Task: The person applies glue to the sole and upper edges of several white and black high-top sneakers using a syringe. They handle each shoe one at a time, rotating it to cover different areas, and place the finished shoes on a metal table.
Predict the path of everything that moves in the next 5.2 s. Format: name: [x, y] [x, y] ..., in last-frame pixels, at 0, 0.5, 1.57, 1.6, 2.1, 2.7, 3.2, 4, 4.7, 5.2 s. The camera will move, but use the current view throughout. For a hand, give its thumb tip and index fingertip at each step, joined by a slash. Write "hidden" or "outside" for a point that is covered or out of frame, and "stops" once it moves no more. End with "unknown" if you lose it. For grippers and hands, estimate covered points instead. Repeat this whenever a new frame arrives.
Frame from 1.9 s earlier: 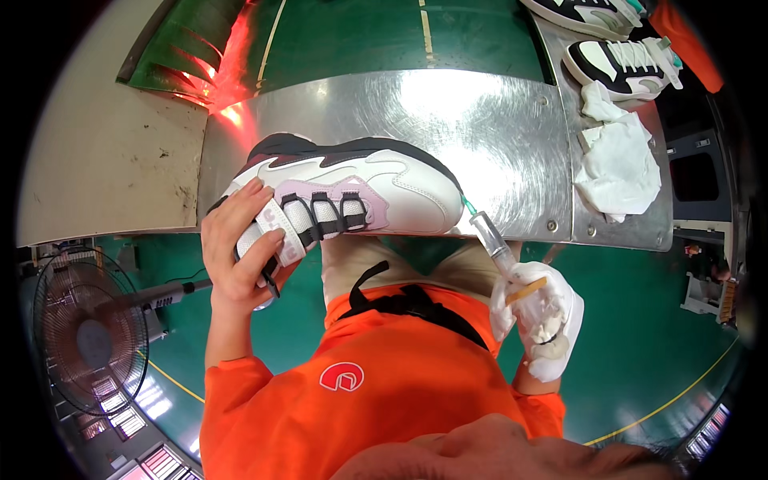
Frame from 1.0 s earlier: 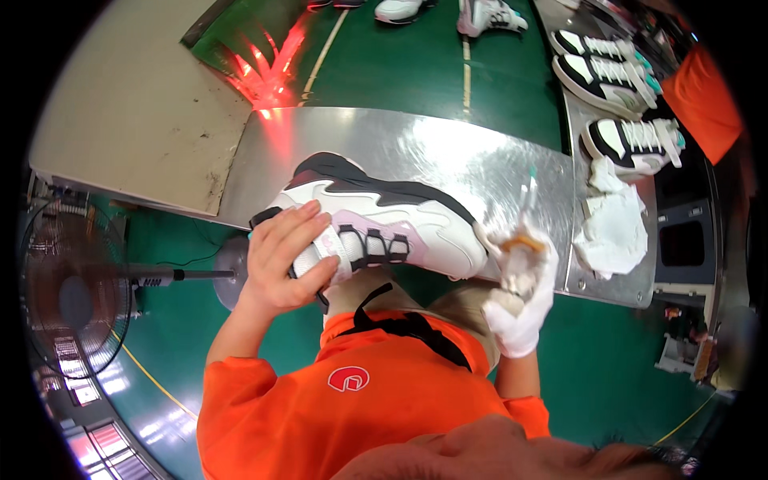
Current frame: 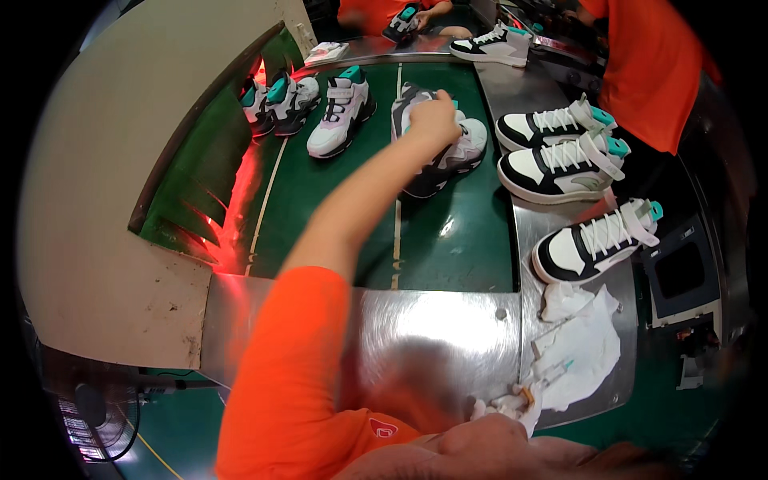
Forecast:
white and lavender sneaker with black sole: [446, 156] [452, 148] [452, 148] [452, 148] [458, 114] [463, 96] stops
glue syringe with green tip: [546, 382] [556, 382] [556, 387] [557, 386] [547, 385] [550, 377] [547, 378] [539, 375] [539, 392] [381, 415]
white and lavender sneaker with black sole: [410, 106] [420, 108] [422, 118] [423, 117] [426, 88] stops
white and black high-top sneaker: [552, 126] [552, 126] [552, 126] [552, 126] [552, 126] [552, 126] [553, 143] [333, 361] [346, 414] [319, 406]
left hand: [458, 135]/[434, 102] [420, 124]/[398, 126] [411, 100]/[405, 91] [413, 98]/[416, 90] [458, 133]/[427, 102] [521, 133]/[513, 98] [553, 166]/[534, 132] [345, 394]/[313, 360] [315, 420]/[325, 420] [304, 434]/[304, 431]
right hand: [478, 406]/[532, 385] [480, 397]/[520, 379] [489, 411]/[524, 392] [488, 410]/[526, 392] [475, 407]/[506, 394] [479, 396]/[518, 382] [492, 393]/[530, 379] [480, 388]/[533, 370] [513, 416]/[555, 382] outside/[410, 404]

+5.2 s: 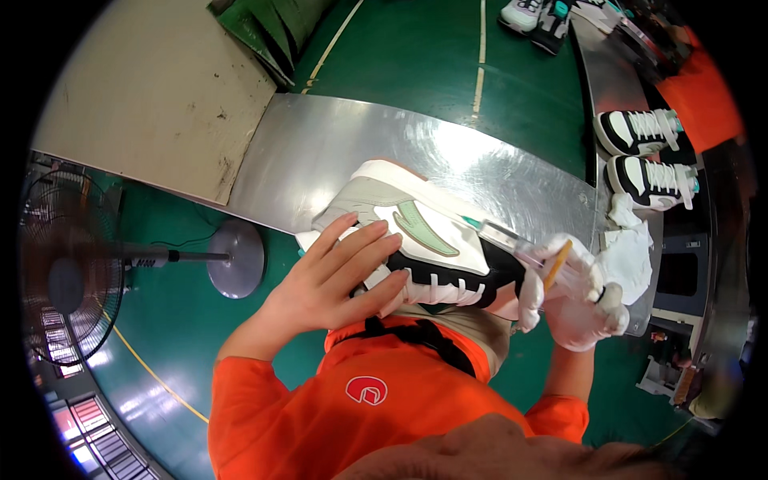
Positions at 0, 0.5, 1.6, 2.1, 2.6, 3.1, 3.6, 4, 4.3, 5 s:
glue syringe with green tip: [516, 245] [474, 215] [517, 240] [556, 269] [562, 288] [554, 293] [544, 275] [521, 274] [508, 285] [565, 220]
white and black high-top sneaker: [422, 240] [398, 237] [424, 239] [445, 244] [466, 254] [470, 245] [467, 227] [478, 239] [460, 249] [464, 207]
left hand: [384, 283]/[397, 272] [386, 282]/[404, 269] [378, 277]/[398, 267] [383, 279]/[398, 262] [380, 300]/[404, 268] [381, 281]/[415, 228] [405, 269]/[407, 199] [425, 325]/[401, 236] [516, 207]/[493, 172] [430, 45]/[459, 25]
right hand: [610, 323]/[536, 241] [573, 277]/[501, 226] [619, 293]/[543, 233] [641, 327]/[567, 281] [619, 353]/[568, 299] [586, 358]/[556, 299] [557, 329]/[539, 280] [501, 370]/[514, 287] [474, 373]/[495, 297] [604, 351]/[543, 236]

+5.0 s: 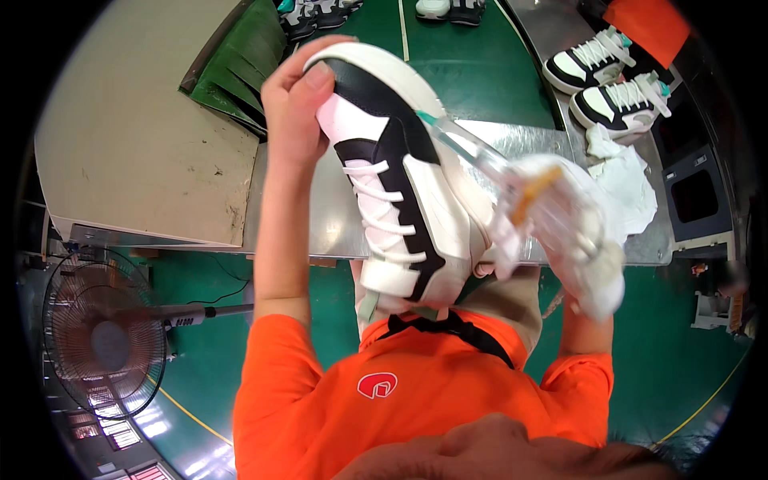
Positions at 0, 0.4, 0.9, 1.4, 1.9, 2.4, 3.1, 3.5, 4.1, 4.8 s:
glue syringe with green tip: [478, 151] [416, 142] [436, 158] [463, 178] [472, 188] [507, 202] [492, 210] [472, 235] [481, 252] [594, 212]
white and black high-top sneaker: [402, 180] [388, 190] [388, 190] [389, 193] [388, 192] [386, 196] [366, 214] [379, 234] [422, 230] [349, 30]
left hand: [326, 69]/[350, 42] [300, 101]/[328, 99] [304, 95]/[332, 102] [302, 96]/[327, 101] [302, 99]/[326, 103] [316, 103]/[333, 119] [294, 259]/[312, 268] [371, 334]/[372, 316] [346, 285]/[373, 254] [312, 51]/[327, 13]
right hand: [565, 257]/[482, 179] [487, 187]/[446, 158] [527, 223]/[466, 167] [550, 193]/[494, 177] [555, 229]/[498, 198] [576, 254]/[520, 217] [521, 275]/[496, 221] [493, 322]/[471, 255] [471, 352]/[484, 268] [540, 235]/[589, 215]

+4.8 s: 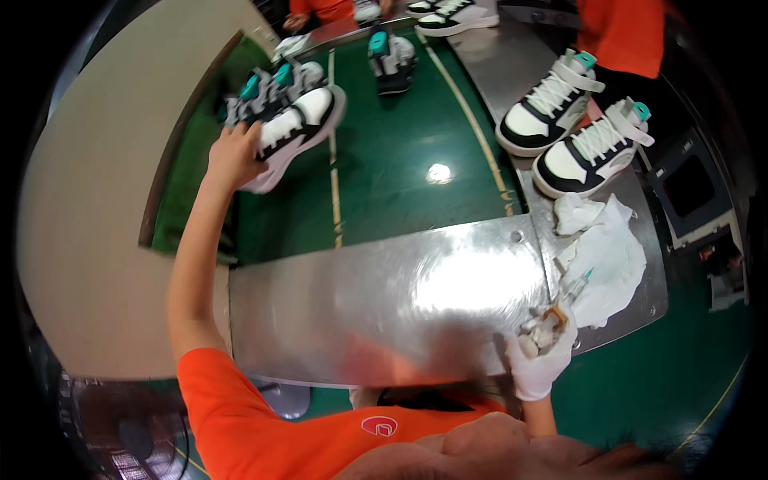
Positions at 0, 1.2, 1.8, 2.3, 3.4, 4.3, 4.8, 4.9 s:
glue syringe with green tip: [566, 300] [558, 299] [579, 293] [409, 352] [398, 352] [467, 360] [522, 349] [527, 348]
white and black high-top sneaker: [288, 134] [267, 155] stops
white and black high-top sneaker: [546, 106] [523, 93] [383, 352] [377, 357] [374, 356] [389, 354] [402, 351] [401, 347]
left hand: [256, 169]/[261, 122] [511, 56]/[538, 54] [336, 387]/[346, 376] [353, 405]/[350, 398] [354, 404]/[348, 395] [359, 400]/[354, 391] [358, 400]/[353, 380] [355, 395]/[352, 374]
right hand: [507, 335]/[561, 305] [489, 343]/[538, 308] [558, 323]/[584, 282] [510, 428]/[442, 350] [439, 413]/[433, 348] [558, 417]/[532, 386] [605, 392]/[575, 379] [605, 392]/[572, 375]

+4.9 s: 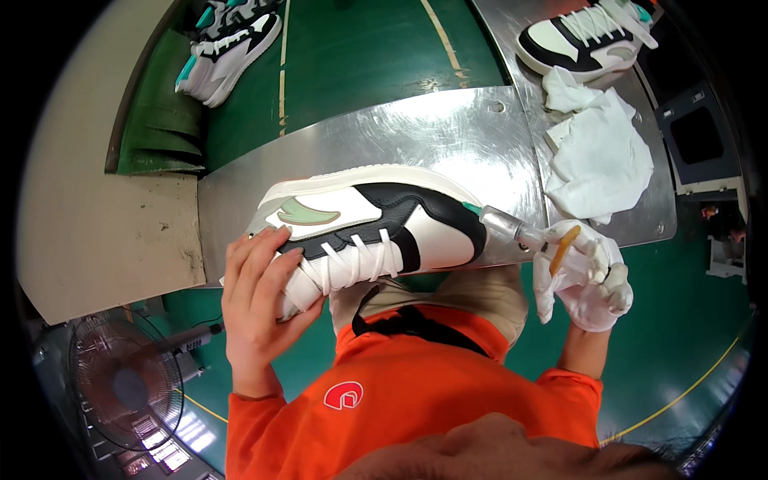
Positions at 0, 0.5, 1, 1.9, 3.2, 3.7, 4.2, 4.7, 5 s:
glue syringe with green tip: [514, 229] [522, 223] [501, 209] [446, 266] [336, 179] [318, 186] [337, 210] [351, 221] [373, 223]
white and black high-top sneaker: [364, 232] [378, 203] [381, 210] [356, 237] [303, 210] [305, 209] [307, 208] [310, 207] [316, 208]
left hand: [309, 289]/[294, 254] [297, 238]/[300, 173] [329, 287]/[309, 220] [461, 174]/[429, 148] [211, 141]/[238, 135] unknown
right hand: [617, 301]/[573, 273] [585, 286]/[529, 233] [541, 304]/[509, 221] [424, 367]/[441, 284] [402, 237]/[367, 187] [376, 249]/[358, 184] [386, 275]/[385, 203] [419, 323]/[395, 220] [462, 320]/[414, 222]

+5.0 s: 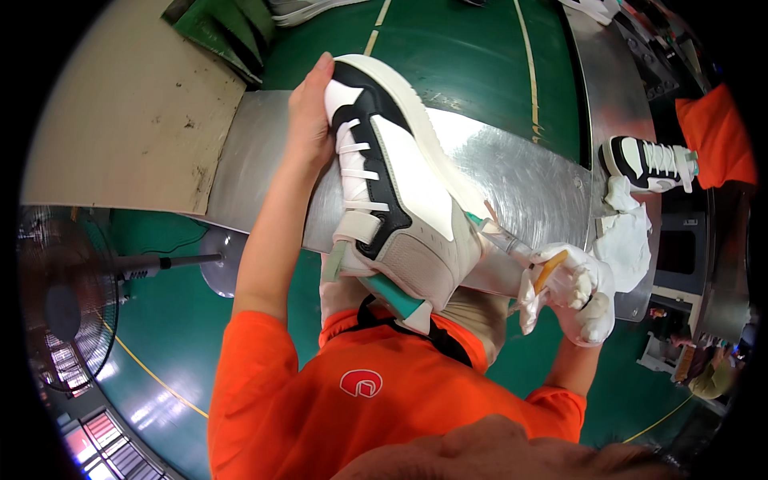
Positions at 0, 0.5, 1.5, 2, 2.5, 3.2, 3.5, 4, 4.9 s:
glue syringe with green tip: [509, 242] [526, 241] [482, 269] [535, 310] [581, 253] [567, 259] [575, 252] [570, 259] [529, 194]
white and black high-top sneaker: [398, 188] [382, 186] [367, 220] [389, 211] [395, 135] outside outside [444, 119] [427, 176]
left hand: [326, 59]/[348, 70] [322, 70]/[337, 92] [318, 314]/[335, 319] [315, 289]/[314, 259] outside/[371, 4] [323, 19]/[329, 47] outside/[321, 5] outside [369, 41]/[405, 32]
right hand: [585, 341]/[531, 254] [572, 316]/[532, 256] [465, 369]/[475, 287] [492, 380]/[530, 303] [519, 280]/[568, 262] [506, 281]/[548, 263] [515, 270]/[564, 255] [527, 301]/[573, 256] [511, 269]/[499, 213]

